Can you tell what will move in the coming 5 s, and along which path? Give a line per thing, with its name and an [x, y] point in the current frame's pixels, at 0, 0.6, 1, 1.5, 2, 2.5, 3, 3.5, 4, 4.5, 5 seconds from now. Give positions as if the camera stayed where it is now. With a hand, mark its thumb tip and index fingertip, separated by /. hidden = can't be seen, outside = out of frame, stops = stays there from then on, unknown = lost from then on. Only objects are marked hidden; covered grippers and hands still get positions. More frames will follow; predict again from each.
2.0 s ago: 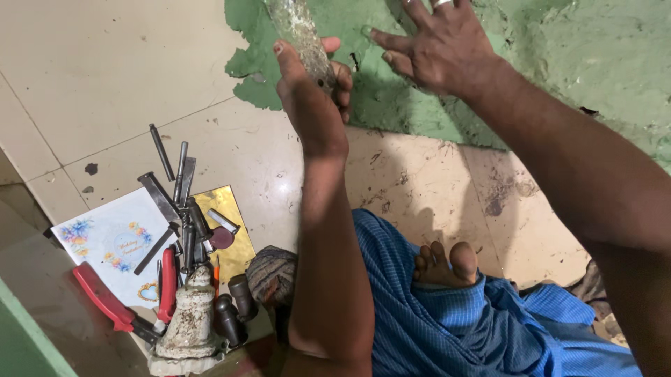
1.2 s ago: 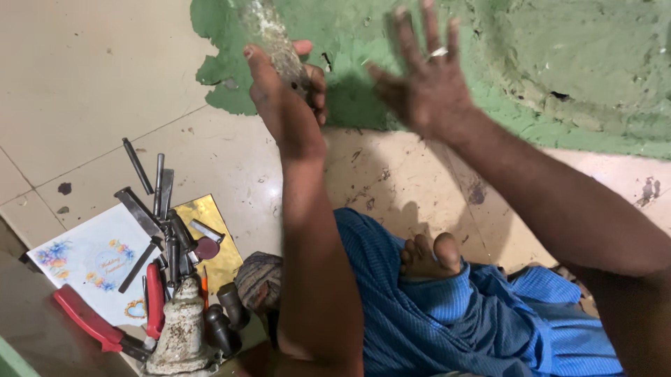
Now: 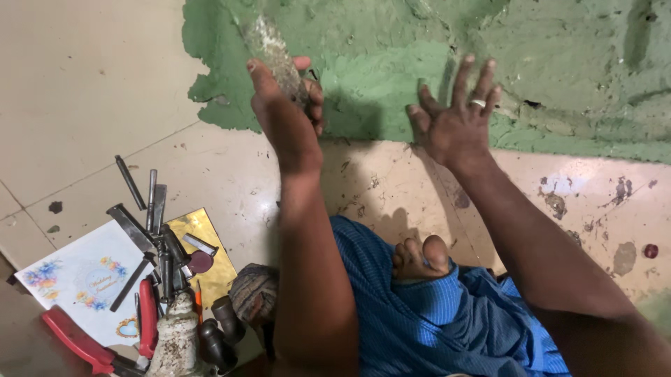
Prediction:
flat metal scraper blade: [269, 46] [307, 36] [289, 43] [281, 42] [353, 41] [462, 80] [460, 95] [478, 73] [485, 72] stops
left hand: [246, 65]/[302, 63] [285, 63]/[334, 65] [271, 70]/[322, 68] [260, 61]/[314, 63] [334, 56]/[367, 78] [457, 118]/[428, 75] [445, 96]/[420, 99] [461, 99]/[452, 100] [468, 102]/[464, 74] [470, 103]/[465, 77] [472, 113]/[469, 85]
right hand: [408, 109]/[416, 78] [390, 93]/[419, 62] [381, 93]/[386, 61] [349, 87]/[358, 56] [403, 87]/[398, 69] [523, 94]/[544, 24] [522, 104]/[527, 57] [465, 97]/[496, 73] [477, 93]/[501, 67] [479, 95]/[508, 66] [482, 87]/[497, 60]

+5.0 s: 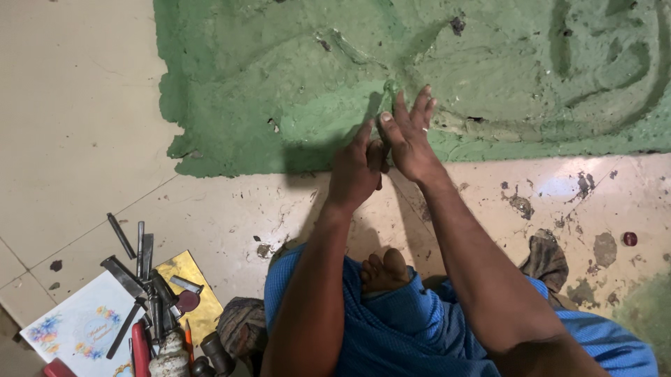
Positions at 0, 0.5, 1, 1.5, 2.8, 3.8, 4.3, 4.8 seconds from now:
flat metal scraper blade: [385, 110] [357, 120] [159, 120] [163, 111] [135, 127] [134, 126] [143, 124] [145, 128]
left hand: [378, 143]/[374, 119] [355, 141]/[348, 124] [173, 138]/[149, 128] [172, 133]/[153, 123] [149, 145]/[127, 140] [149, 146]/[127, 138] [156, 146]/[132, 140] [159, 142]/[134, 136]
right hand: [385, 120]/[400, 95] [388, 72]/[388, 31] [287, 95]/[265, 64] [289, 100]/[268, 73] [239, 106]/[250, 72] [290, 114]/[268, 89] [238, 144]/[241, 101] [243, 132]/[246, 89]

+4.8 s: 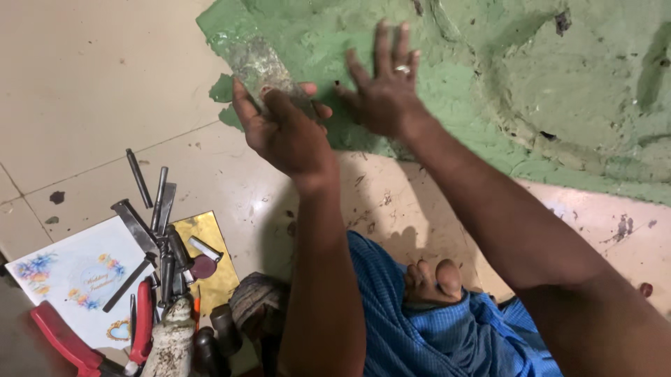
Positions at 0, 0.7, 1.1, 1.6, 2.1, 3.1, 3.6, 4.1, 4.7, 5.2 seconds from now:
flat metal scraper blade: [255, 63] [261, 56] [261, 58] [269, 53] [272, 55] [282, 60] [276, 56] [300, 63] [447, 99] [483, 118]
left hand: [271, 85]/[235, 68] [276, 88]/[241, 69] [277, 85]/[241, 67] [282, 84]/[247, 64] [283, 86]/[248, 64] [288, 88]/[255, 59] [286, 86]/[255, 59] [302, 81]/[276, 55] [435, 112]/[434, 89] [457, 146]/[473, 114]
right hand: [337, 93]/[351, 44] [369, 68]/[328, 28] [389, 55]/[356, 30] [408, 58]/[395, 25] [453, 32]/[430, 49] [426, 94]/[385, 73] [427, 87]/[401, 77] [422, 80]/[399, 59] [468, 112]/[487, 79] [540, 144]/[578, 104]

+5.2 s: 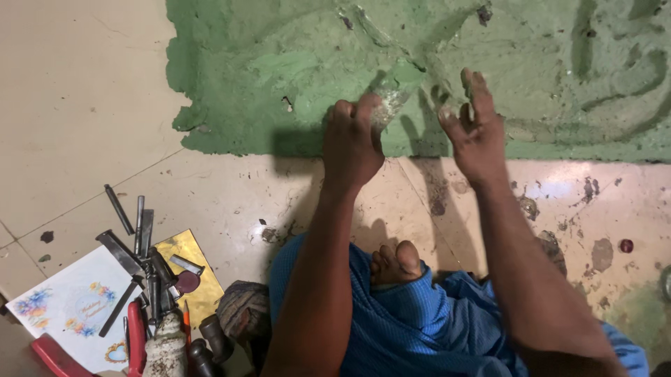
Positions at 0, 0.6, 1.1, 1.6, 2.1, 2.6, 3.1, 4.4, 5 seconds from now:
flat metal scraper blade: [386, 102] [402, 109] [402, 110] [397, 114] [393, 119] [347, 108] [267, 79] [284, 82] [288, 74]
left hand: [373, 131]/[375, 99] [391, 143]/[380, 111] [387, 143]/[381, 114] [392, 142]/[384, 112] [397, 145]/[378, 108] [345, 125]/[328, 104] [285, 107]/[251, 86] [301, 111]/[274, 85] [302, 110]/[273, 84]
right hand: [443, 114]/[466, 73] [405, 126]/[457, 81] [412, 121]/[439, 84] [404, 123]/[415, 80] [416, 124]/[410, 94] [442, 110]/[443, 67] [421, 104]/[392, 84] [381, 103]/[397, 83] [381, 94]/[395, 92]

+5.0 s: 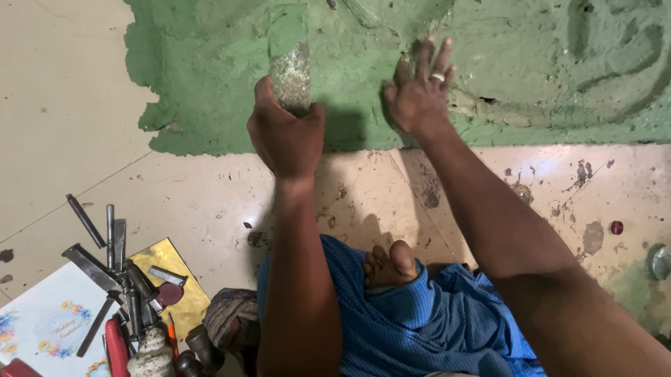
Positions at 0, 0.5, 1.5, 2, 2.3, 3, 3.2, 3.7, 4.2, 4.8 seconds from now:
flat metal scraper blade: [291, 67] [292, 66] [295, 71] [292, 71] [286, 65] [253, 68] [249, 68] [259, 67] [265, 58] [259, 60]
left hand: [308, 106]/[275, 78] [310, 106]/[281, 79] [311, 105]/[277, 76] [304, 108]/[274, 78] [302, 107]/[270, 79] [275, 105]/[238, 80] [275, 101]/[246, 81] [282, 100]/[252, 80] [289, 99]/[261, 78] [282, 99]/[257, 79]
right hand: [387, 83]/[400, 80] [436, 90]/[419, 79] [409, 83]/[392, 60] [378, 146]/[370, 114] [377, 137]/[383, 98] [373, 142]/[395, 111] [310, 165]/[327, 120] [461, 161]/[479, 128] [456, 163]/[480, 127] [483, 164]/[514, 130]

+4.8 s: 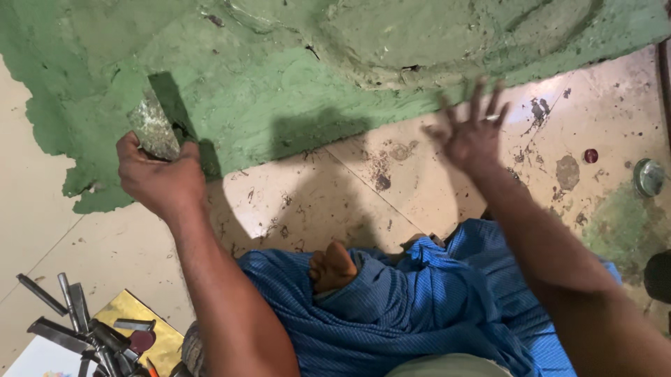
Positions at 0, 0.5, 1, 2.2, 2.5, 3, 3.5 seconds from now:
flat metal scraper blade: [148, 118] [155, 114] [156, 111] [158, 114] [165, 112] [174, 107] [176, 109]
left hand: [187, 143]/[154, 135] [192, 140]/[161, 131] [193, 138]/[158, 126] [196, 137]/[162, 125] [201, 139]/[163, 127] [206, 137]/[171, 123] [209, 135]/[171, 122]
right hand: [428, 130]/[446, 86] [385, 139]/[393, 95] [395, 117]/[398, 92] [371, 123]/[381, 86] [328, 148]/[335, 109] [340, 148]/[350, 111] [388, 138]/[414, 96]

